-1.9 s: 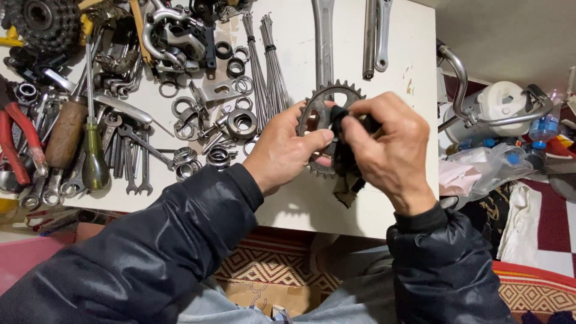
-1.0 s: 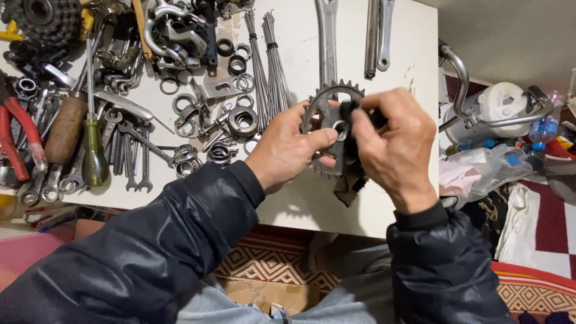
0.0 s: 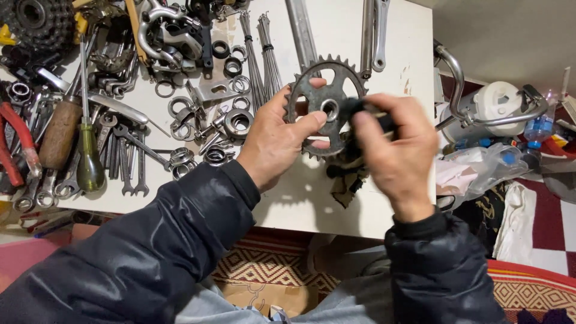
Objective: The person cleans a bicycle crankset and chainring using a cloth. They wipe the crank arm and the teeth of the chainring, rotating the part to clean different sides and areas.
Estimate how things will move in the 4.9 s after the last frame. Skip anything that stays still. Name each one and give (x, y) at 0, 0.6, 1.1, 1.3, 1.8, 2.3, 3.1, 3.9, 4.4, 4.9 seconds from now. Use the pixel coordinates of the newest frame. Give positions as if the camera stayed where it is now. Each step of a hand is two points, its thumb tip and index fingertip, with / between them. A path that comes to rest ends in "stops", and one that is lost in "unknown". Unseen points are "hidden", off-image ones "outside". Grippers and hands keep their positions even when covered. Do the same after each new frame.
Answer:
metal bicycle crankset with chainring: (327, 103) (325, 105) (326, 105) (326, 107) (324, 118) (323, 118) (324, 118) (326, 122) (322, 118) (316, 112)
left hand: (320, 119)/(323, 84) (319, 117)/(317, 84) (321, 118)/(319, 84) (323, 118)/(320, 85) (330, 124)/(322, 98) (330, 124)/(324, 100) (330, 125)/(323, 102) (332, 131)/(330, 107) (327, 124)/(323, 102) (318, 115)/(313, 93)
right hand: (364, 116)/(366, 101) (357, 113)/(357, 110) (357, 110)/(357, 106) (380, 97)/(380, 90) (360, 98)/(360, 92) (368, 109)/(368, 102) (362, 100)/(362, 97) (372, 97)/(369, 90) (373, 109)/(370, 102) (359, 124)/(358, 120)

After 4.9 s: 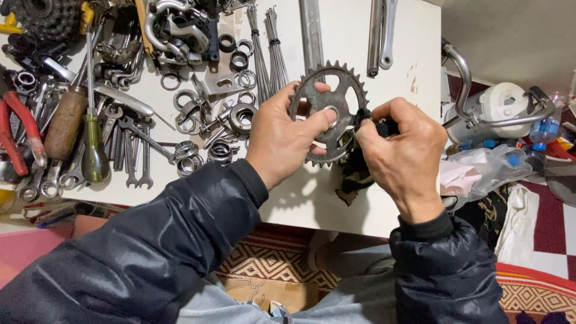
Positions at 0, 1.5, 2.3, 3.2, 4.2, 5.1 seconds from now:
metal bicycle crankset with chainring: (328, 108) (328, 125) (326, 121) (331, 126) (332, 126) (344, 100)
black and tan patterned cloth: (360, 155) (340, 157) (340, 152) (348, 151) (347, 151) (375, 144)
left hand: (331, 112)/(326, 89) (330, 149)/(337, 122) (330, 143)/(335, 112) (337, 142)/(334, 123) (334, 142)/(331, 129) (345, 115)/(332, 94)
right hand: (371, 121)/(371, 117) (334, 113)/(330, 102) (345, 98)/(346, 91) (362, 94)/(360, 93) (359, 95)/(357, 94) (392, 96)/(399, 88)

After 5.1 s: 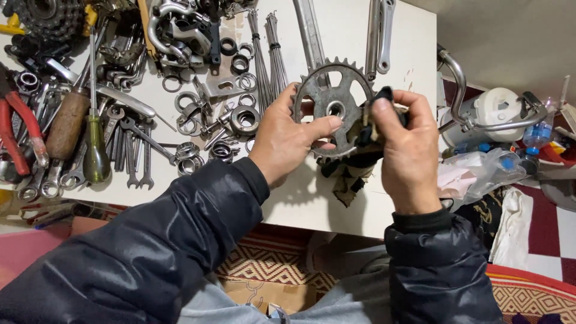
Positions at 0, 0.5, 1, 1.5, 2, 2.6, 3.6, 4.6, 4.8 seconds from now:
metal bicycle crankset with chainring: (333, 104) (356, 126) (353, 161) (338, 106) (332, 99) (328, 92) (329, 94) (333, 96) (333, 99)
black and tan patterned cloth: (364, 147) (396, 137) (385, 131) (400, 132) (362, 147) (348, 153) (346, 157) (343, 148) (345, 151)
left hand: (335, 119)/(321, 99) (323, 95)/(312, 96) (347, 155)/(331, 133) (327, 107)/(321, 120) (322, 96)/(318, 119) (317, 85)/(316, 107) (319, 92)/(315, 112) (321, 97)/(319, 115) (322, 96)/(321, 115)
right hand: (379, 100)/(386, 93) (389, 107)/(412, 77) (367, 132)/(378, 96) (447, 91)/(448, 85) (375, 112)/(377, 98) (362, 121)/(360, 112) (356, 128)/(355, 122) (355, 110)/(350, 105) (362, 99)/(360, 92)

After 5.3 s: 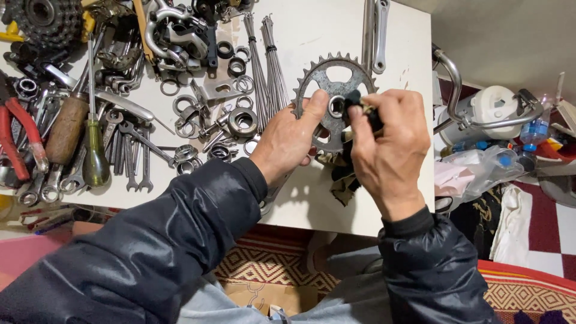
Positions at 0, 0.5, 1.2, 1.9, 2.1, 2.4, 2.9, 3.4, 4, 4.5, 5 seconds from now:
metal bicycle crankset with chainring: (335, 106) (332, 106) (329, 102) (338, 108) (333, 112) (334, 117) (334, 119) (323, 107) (325, 110) stops
black and tan patterned cloth: (348, 151) (335, 148) (324, 145) (332, 150) (339, 161) (350, 154) (341, 161) (329, 148) (337, 156) (337, 157) (343, 159)
left hand: (317, 99)/(320, 127) (312, 91)/(316, 131) (304, 89)/(314, 130) (313, 95)/(326, 141) (307, 96)/(319, 138) (310, 96)/(321, 148) (299, 92)/(318, 132) (307, 79)/(342, 113) (338, 134)/(340, 130) (329, 135)/(334, 139) (334, 138)/(331, 128)
right hand: (358, 106)/(362, 102) (347, 126)/(343, 120) (330, 119)/(326, 116) (340, 127)/(336, 117) (350, 130)/(346, 123) (363, 112)/(358, 103) (353, 127)/(351, 121) (330, 109)/(326, 101) (336, 103)/(332, 97) (336, 109)/(332, 104) (349, 106)/(341, 100)

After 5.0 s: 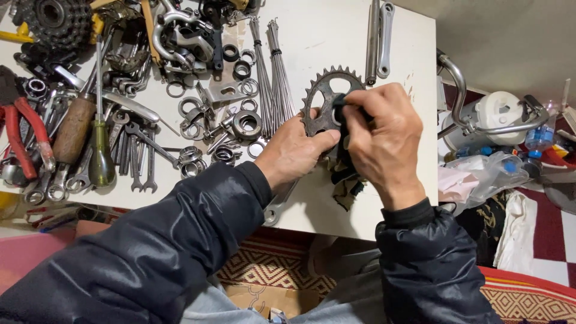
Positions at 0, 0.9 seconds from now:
right hand: (352, 107)/(344, 101) (339, 96)/(334, 89)

